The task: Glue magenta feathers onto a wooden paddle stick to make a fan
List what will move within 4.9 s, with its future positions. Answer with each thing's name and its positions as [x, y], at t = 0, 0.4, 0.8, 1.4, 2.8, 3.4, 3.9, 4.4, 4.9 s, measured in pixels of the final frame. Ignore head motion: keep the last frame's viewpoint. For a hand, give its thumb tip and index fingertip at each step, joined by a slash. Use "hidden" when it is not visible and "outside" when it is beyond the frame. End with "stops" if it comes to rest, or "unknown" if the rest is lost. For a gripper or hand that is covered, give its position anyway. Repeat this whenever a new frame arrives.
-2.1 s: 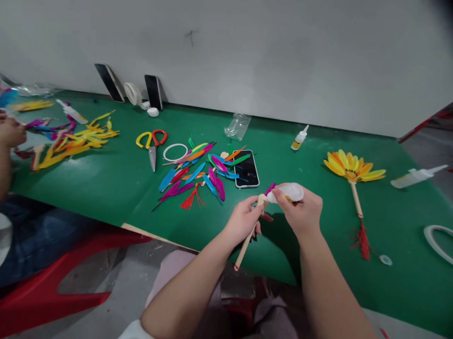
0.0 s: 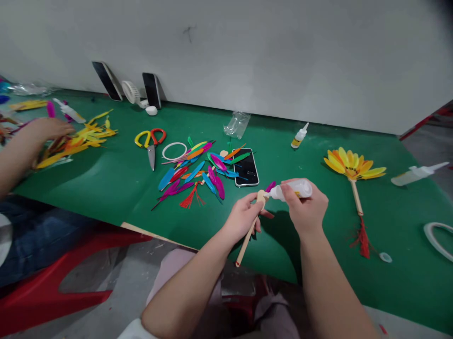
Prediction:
white glue bottle: [292, 190] [290, 190] [290, 190] [303, 188] [306, 175] [287, 187] stops
right hand: [283, 182]/[284, 187] [280, 183]/[282, 187] [279, 184]/[282, 187] [302, 180]/[296, 180] [315, 171]/[308, 165] [279, 190]/[283, 179] stops

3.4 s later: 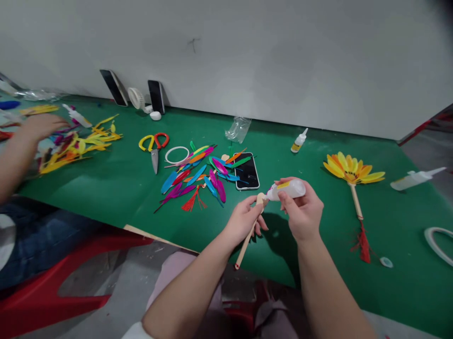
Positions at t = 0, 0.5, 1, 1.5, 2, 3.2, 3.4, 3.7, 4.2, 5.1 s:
wooden paddle stick: [250, 233] [250, 233] [250, 233] [250, 234] [250, 234] [250, 233] [250, 233] [250, 232] [250, 230] [245, 224]
white glue bottle: [287, 190] [286, 191] [286, 191] [286, 191] [285, 191] [287, 190] [288, 189] [297, 185] [308, 181] [296, 179]
left hand: [265, 203]/[269, 202] [266, 202]/[268, 202] [266, 203]/[268, 202] [266, 203]/[269, 202] [266, 203]/[268, 202] [266, 205]/[269, 203] [266, 205]/[268, 203] [265, 205]/[267, 202] [263, 204]/[267, 202] [254, 198]/[259, 193]
right hand: [279, 193]/[283, 182] [278, 194]/[281, 185] [279, 193]/[282, 184] [279, 193]/[281, 185] [278, 192]/[281, 186] [280, 191]/[283, 185] [281, 190]/[284, 183] [298, 182]/[299, 175] [326, 174]/[314, 177] [288, 181]/[299, 177]

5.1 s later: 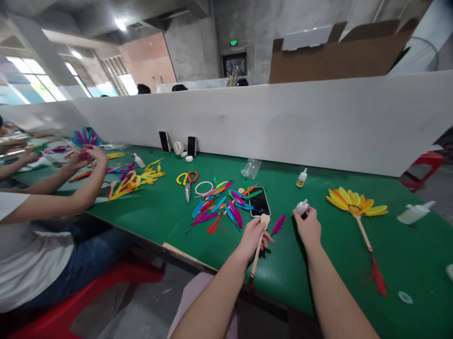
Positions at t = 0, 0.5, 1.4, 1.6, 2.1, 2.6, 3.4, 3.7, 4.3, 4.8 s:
wooden paddle stick: [259, 245] [258, 242] [258, 239] [256, 239] [257, 245] [266, 260] [265, 258] [265, 259] [263, 257] [262, 256]
magenta feather: [279, 224] [279, 224] [276, 221] [271, 219] [288, 220] [292, 216] [291, 216] [289, 217] [285, 213] [284, 213]
left hand: [266, 222]/[270, 219] [266, 220]/[265, 216] [264, 218]/[264, 214] [265, 218]/[265, 215] [268, 223]/[270, 220] [282, 239]/[284, 232] [283, 234]/[284, 235] [282, 234]/[284, 235] [277, 231]/[279, 232] [278, 232]/[279, 232]
right hand: [294, 210]/[304, 207] [295, 212]/[303, 206] [269, 223]/[277, 220] [273, 222]/[273, 222] [288, 212]/[288, 209] [292, 212]/[301, 202] [291, 213]/[299, 202] [290, 213]/[298, 202] [275, 221]/[275, 224] [274, 222]/[275, 226]

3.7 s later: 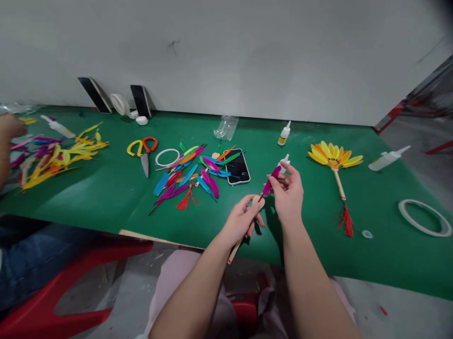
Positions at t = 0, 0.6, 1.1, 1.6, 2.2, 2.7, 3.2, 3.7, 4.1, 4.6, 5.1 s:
magenta feather: [271, 181] [266, 177] stops
right hand: [273, 178]/[281, 163] [255, 188]/[255, 191] [254, 190]/[255, 193] [253, 190]/[255, 193] [253, 190]/[256, 194] [254, 190]/[255, 194] [265, 179]/[253, 189] [254, 189]/[256, 196] stops

